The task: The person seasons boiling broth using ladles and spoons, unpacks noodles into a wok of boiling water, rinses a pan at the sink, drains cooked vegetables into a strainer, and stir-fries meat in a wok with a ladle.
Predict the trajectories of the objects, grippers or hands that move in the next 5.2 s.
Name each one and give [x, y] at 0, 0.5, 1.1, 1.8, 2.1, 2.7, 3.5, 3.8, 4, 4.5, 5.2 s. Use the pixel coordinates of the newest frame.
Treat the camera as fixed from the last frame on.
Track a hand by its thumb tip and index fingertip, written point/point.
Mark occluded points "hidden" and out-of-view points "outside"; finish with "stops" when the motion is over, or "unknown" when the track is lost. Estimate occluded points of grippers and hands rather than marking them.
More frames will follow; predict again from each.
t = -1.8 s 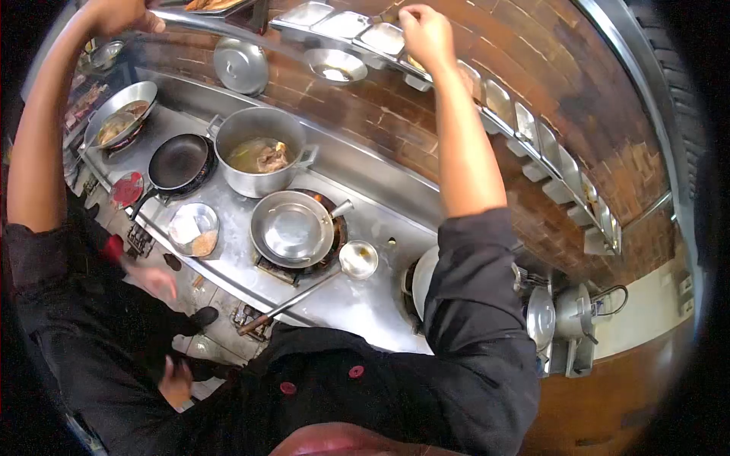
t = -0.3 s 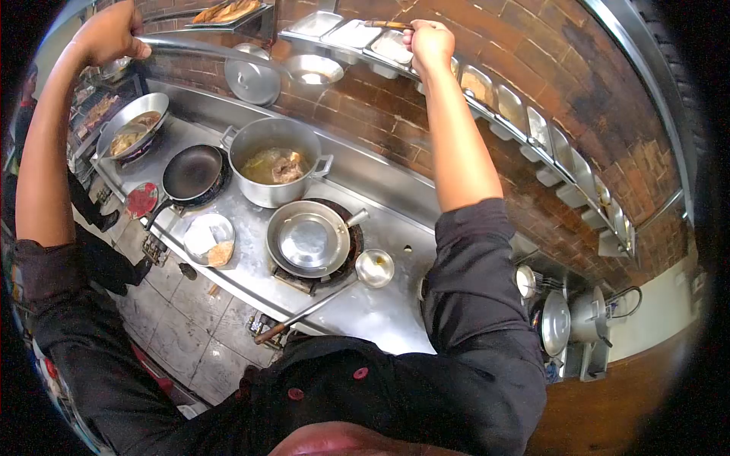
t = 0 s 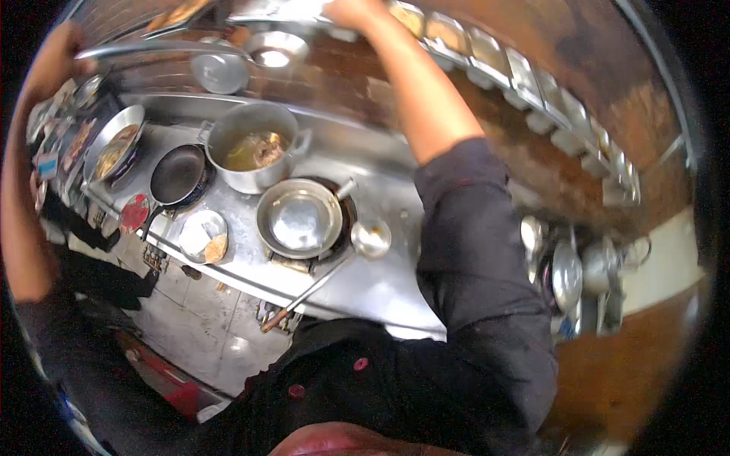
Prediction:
long steel ladle with wooden grip: [188, 47] [413, 233] [493, 306] [487, 317] [501, 315] [525, 290] hidden hidden hidden hidden hidden
left hand: [75, 67]/[73, 50] [352, 228]/[338, 211] [468, 335]/[468, 333] [410, 330]/[410, 328] [406, 347]/[401, 347] [434, 373]/[434, 368] [490, 447]/[484, 447] outside outside outside outside
right hand: [316, 0]/outside [394, 327]/[389, 316] [475, 325]/[468, 328] [488, 336]/[484, 336] [506, 340]/[501, 334] [526, 310]/[528, 298] [483, 408]/[474, 407] [495, 451]/[486, 454] outside outside outside

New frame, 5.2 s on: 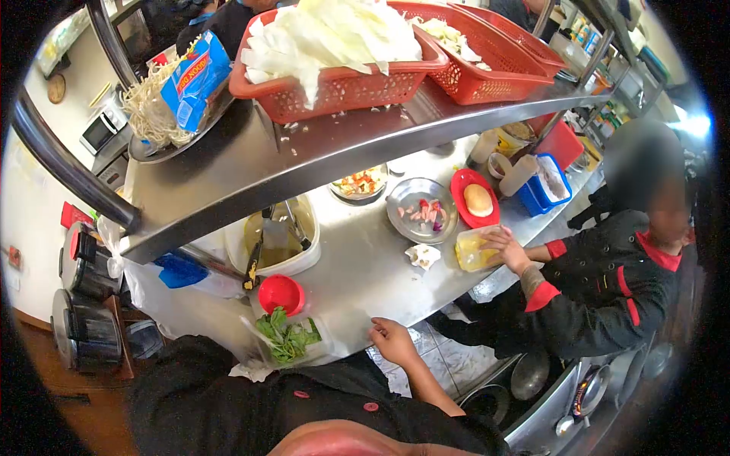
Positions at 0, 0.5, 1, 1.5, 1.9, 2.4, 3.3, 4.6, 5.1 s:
blue and clear noodle packet: hidden hidden [239, 370] [244, 372] [253, 365] [241, 364] [234, 365] [181, 357] [131, 375]
large translucent plastic bag: [182, 302] [182, 285] [188, 276] [184, 285] [176, 292] [178, 288] [182, 281] [192, 267] [182, 309]
left hand: [268, 343]/[270, 343] [261, 354]/[264, 351] [236, 352]/[238, 347] [229, 356]/[231, 351] [253, 367]/[254, 360] [244, 367]/[245, 359] [230, 379]/[230, 371] [170, 352]/[166, 329] [113, 372]/[108, 341]
right hand: [372, 329]/[375, 319] [349, 362]/[358, 350] [303, 401]/[312, 390] [265, 381]/[268, 382] [284, 346]/[278, 351] [268, 347]/[250, 347] [265, 350]/[250, 348] [271, 336]/[260, 336] [272, 376]/[277, 380]

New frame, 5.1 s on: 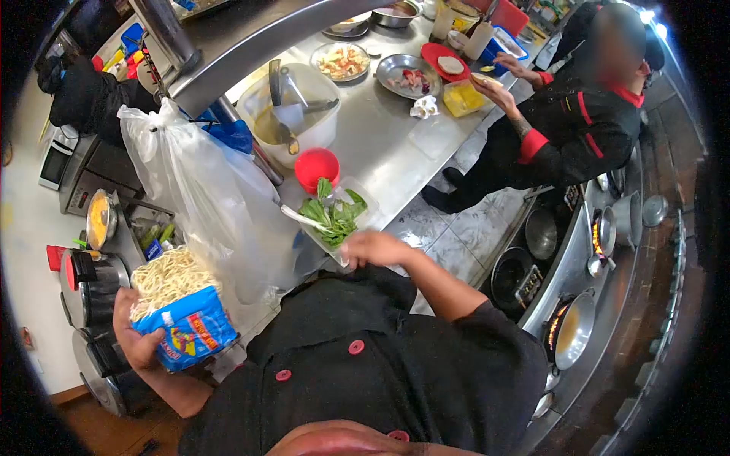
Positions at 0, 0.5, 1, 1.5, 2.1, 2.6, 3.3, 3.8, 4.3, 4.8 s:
blue and clear noodle packet: [186, 327] [225, 386] [420, 189] [419, 134] [382, 146] [387, 140] [384, 142] [380, 143] [384, 139] [385, 138]
blue and clear noodle packet: [173, 277] [208, 320] [358, 165] hidden hidden hidden hidden hidden hidden hidden
steel cleaver with black and yellow handle: [276, 91] [303, 75] [332, 60] [360, 47] [386, 100] [380, 99] stops
left hand: [162, 334]/[142, 298] [192, 377]/[159, 356] [397, 193]/[353, 161] [401, 124]/[389, 124] [363, 140]/[351, 143] [388, 143]/[362, 142] [384, 145]/[357, 145] [380, 149]/[353, 148] [386, 143]/[356, 142] [387, 142]/[357, 142]
right hand: [344, 246]/[347, 255] [269, 92]/[265, 89] [253, 86]/[245, 84] [405, 45]/[408, 45] [424, 126]/[431, 133] [415, 125]/[417, 130] [414, 123]/[417, 129] stops

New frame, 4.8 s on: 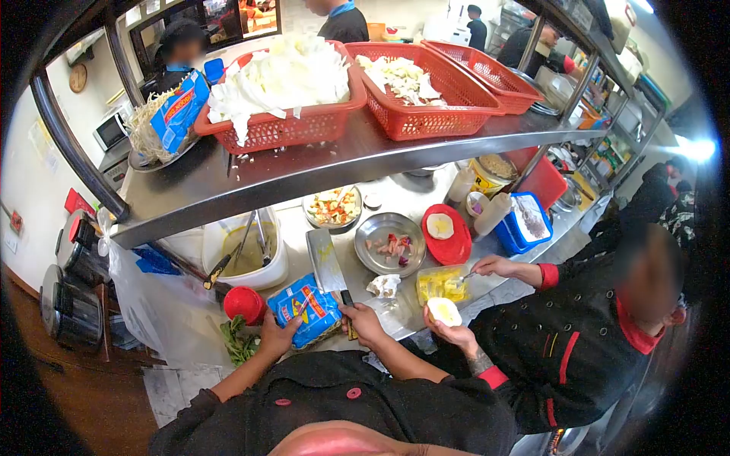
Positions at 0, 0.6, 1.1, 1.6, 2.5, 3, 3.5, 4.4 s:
blue and clear noodle packet: [305, 310] [305, 310] [303, 316] [301, 333] [289, 380] [276, 367] outside hidden
steel cleaver with black and yellow handle: [327, 264] [330, 264] [350, 272] [353, 290] [260, 234] [252, 235] stops
left hand: [299, 317]/[280, 302] [297, 318]/[280, 305] [295, 312]/[288, 298] [283, 319]/[290, 309] [268, 372]/[269, 359] [255, 347]/[263, 333] outside/[383, 438] unknown
right hand: [341, 304]/[341, 309] [341, 305]/[342, 310] [347, 321]/[350, 329] [330, 374]/[341, 360] [254, 259]/[256, 262] [319, 345]/[342, 329] outside unknown

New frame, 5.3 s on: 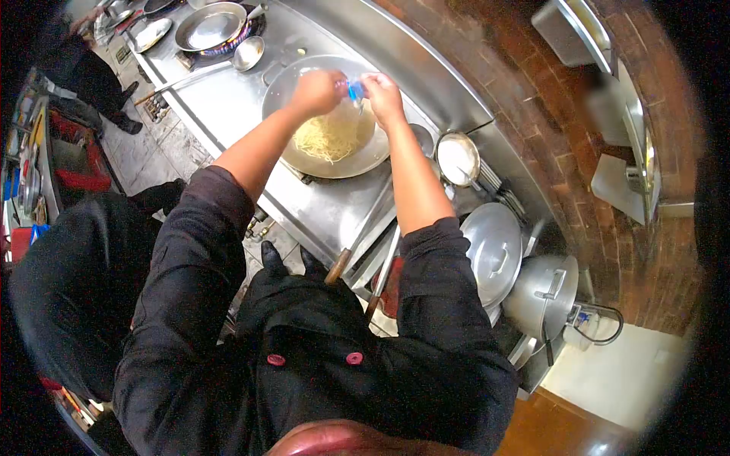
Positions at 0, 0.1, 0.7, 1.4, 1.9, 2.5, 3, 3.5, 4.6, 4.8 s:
blue and clear noodle packet: [351, 91] [348, 70] [244, 256] [293, 424] hidden hidden hidden hidden hidden hidden
blue and clear noodle packet: [161, 403] [161, 403] [161, 403] [161, 403] [163, 409] [166, 448] outside outside [151, 362] [128, 362]
steel cleaver with black and yellow handle: [167, 448] [167, 448] [167, 448] [167, 448] [167, 448] [167, 448] [167, 448] [167, 448] [87, 300] [85, 269]
left hand: [346, 83]/[343, 76] [347, 62]/[344, 53] [211, 254]/[222, 247] [305, 431]/[304, 427] [273, 404]/[274, 403] [263, 445]/[258, 434] outside outside [141, 386]/[138, 374] [129, 387]/[132, 375]
right hand: [362, 76]/[359, 77] [368, 80]/[360, 84] [312, 90]/[307, 79] [162, 413]/[162, 406] [146, 398]/[146, 391] [133, 429]/[136, 427] outside outside [120, 317]/[115, 312] [109, 307]/[105, 296]

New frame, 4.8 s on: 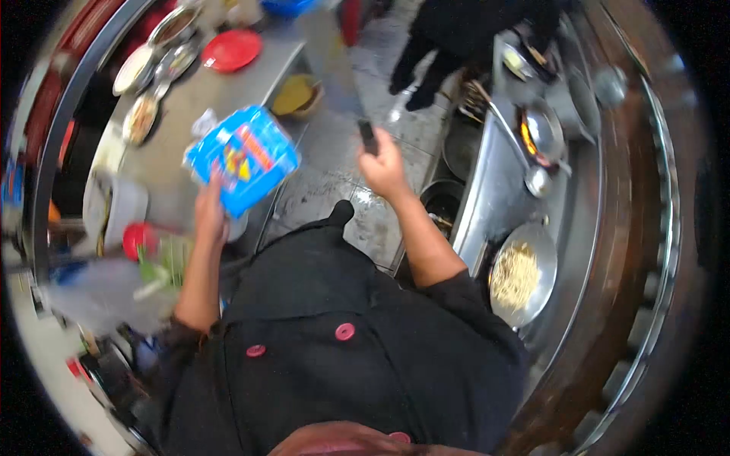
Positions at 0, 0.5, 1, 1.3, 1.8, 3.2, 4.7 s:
blue and clear noodle packet: [243, 160] [237, 169] [184, 244] [190, 241] [357, 302] [568, 278] [566, 288]
steel cleaver with black and yellow handle: [336, 74] [280, 162] hidden hidden hidden hidden hidden
left hand: [215, 172]/[226, 167] [214, 171]/[231, 168] [190, 222]/[202, 218] [184, 236]/[197, 230] [351, 259]/[347, 230] [560, 265]/[562, 256] [535, 254]/[546, 250]
right hand: [348, 148]/[353, 135] [266, 189]/[275, 183] [90, 200]/[93, 201] [124, 187]/[135, 162] [379, 280]/[402, 262] [573, 272]/[567, 273] [451, 352]/[451, 351]

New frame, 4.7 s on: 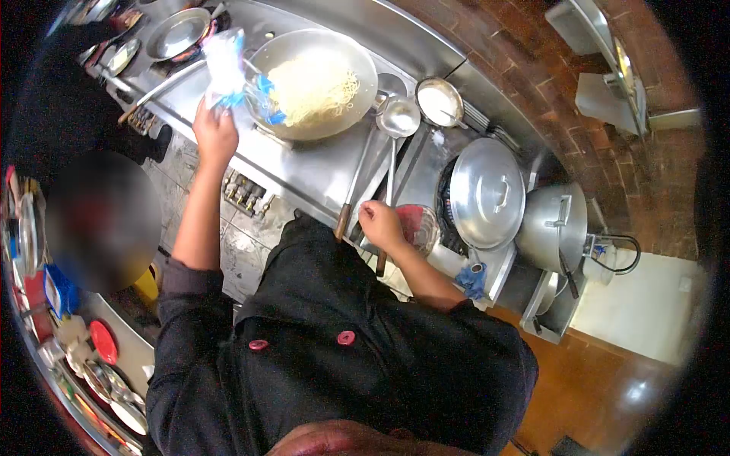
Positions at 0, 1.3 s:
blue and clear noodle packet: [237, 75] [325, 383]
left hand: [222, 107]/[221, 89] [320, 395]/[318, 395]
right hand: [362, 206]/[364, 202] [338, 338]/[340, 329]

